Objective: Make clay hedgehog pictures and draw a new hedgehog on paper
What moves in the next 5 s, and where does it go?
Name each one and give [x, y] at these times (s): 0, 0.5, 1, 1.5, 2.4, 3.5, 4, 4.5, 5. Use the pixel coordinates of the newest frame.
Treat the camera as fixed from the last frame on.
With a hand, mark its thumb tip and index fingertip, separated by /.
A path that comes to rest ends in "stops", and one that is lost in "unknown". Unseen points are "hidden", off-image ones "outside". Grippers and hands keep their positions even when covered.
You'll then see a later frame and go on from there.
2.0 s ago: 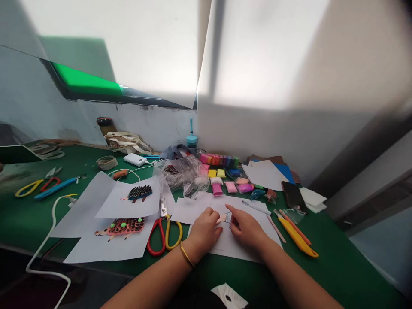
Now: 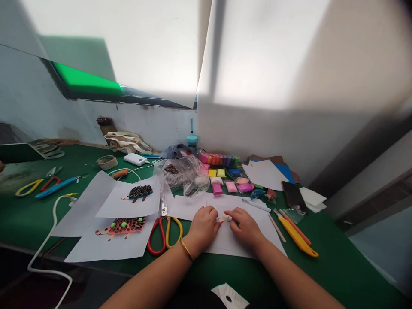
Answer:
right hand: [233, 221]/[222, 214] [232, 223]/[222, 215] [234, 222]/[224, 221] [233, 225]/[221, 223] [234, 223]/[223, 219] [234, 222]/[224, 219] [232, 225]/[221, 220] stops

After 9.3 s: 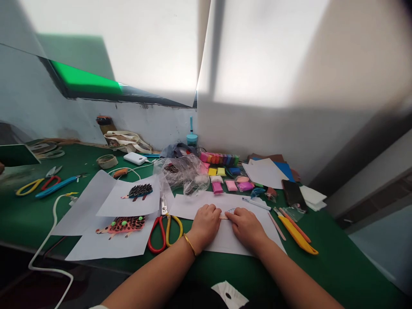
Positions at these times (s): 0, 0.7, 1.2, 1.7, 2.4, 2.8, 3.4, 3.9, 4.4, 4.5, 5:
right hand: [235, 222]/[225, 214] [234, 223]/[223, 216] [232, 224]/[222, 217] [231, 224]/[223, 219] [232, 225]/[222, 218] [230, 225]/[222, 219] [223, 216]/[223, 220] [223, 218]/[222, 219] [226, 214]/[223, 215] [225, 216]/[222, 216] [223, 214]/[221, 218]

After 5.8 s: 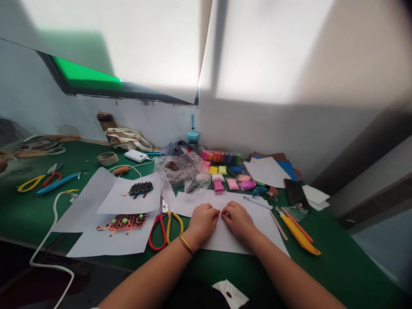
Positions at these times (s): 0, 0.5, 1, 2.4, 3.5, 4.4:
right hand: [224, 214]/[223, 217] [224, 215]/[222, 217] [231, 215]/[229, 215] [232, 221]/[225, 220] [230, 220]/[223, 216] [233, 216]/[225, 211]

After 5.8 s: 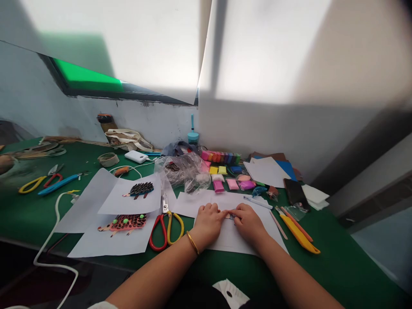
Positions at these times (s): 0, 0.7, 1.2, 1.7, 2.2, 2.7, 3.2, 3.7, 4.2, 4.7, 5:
left hand: [220, 218]/[228, 213] [218, 218]/[224, 213] [217, 217]/[223, 209] [216, 216]/[222, 206] [216, 216]/[222, 205] [215, 215]/[221, 204] [222, 221]/[226, 212] [223, 226]/[227, 204] stops
right hand: [237, 216]/[227, 213] [237, 220]/[227, 218] [234, 221]/[225, 217] [229, 222]/[221, 219] [229, 222]/[221, 217] [234, 219]/[225, 203] [235, 219]/[225, 218] [235, 219]/[226, 218] [236, 218]/[226, 214] stops

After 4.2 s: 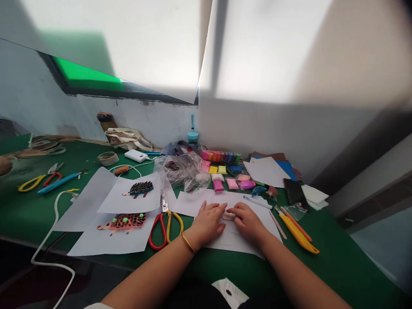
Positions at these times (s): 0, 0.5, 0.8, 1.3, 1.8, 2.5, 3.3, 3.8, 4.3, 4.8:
left hand: [223, 225]/[228, 205] [223, 225]/[227, 205] [223, 225]/[227, 204] [223, 226]/[227, 205] [224, 224]/[232, 216] [223, 223]/[229, 214] [223, 224]/[228, 207] [223, 224]/[228, 205] stops
right hand: [236, 217]/[226, 214] [236, 217]/[227, 216] [237, 216]/[228, 214] [237, 216]/[228, 211] [239, 214]/[230, 210] [238, 220]/[229, 219] [238, 224]/[226, 218] [235, 225]/[224, 219] [231, 221]/[223, 217] [226, 217]/[224, 220]

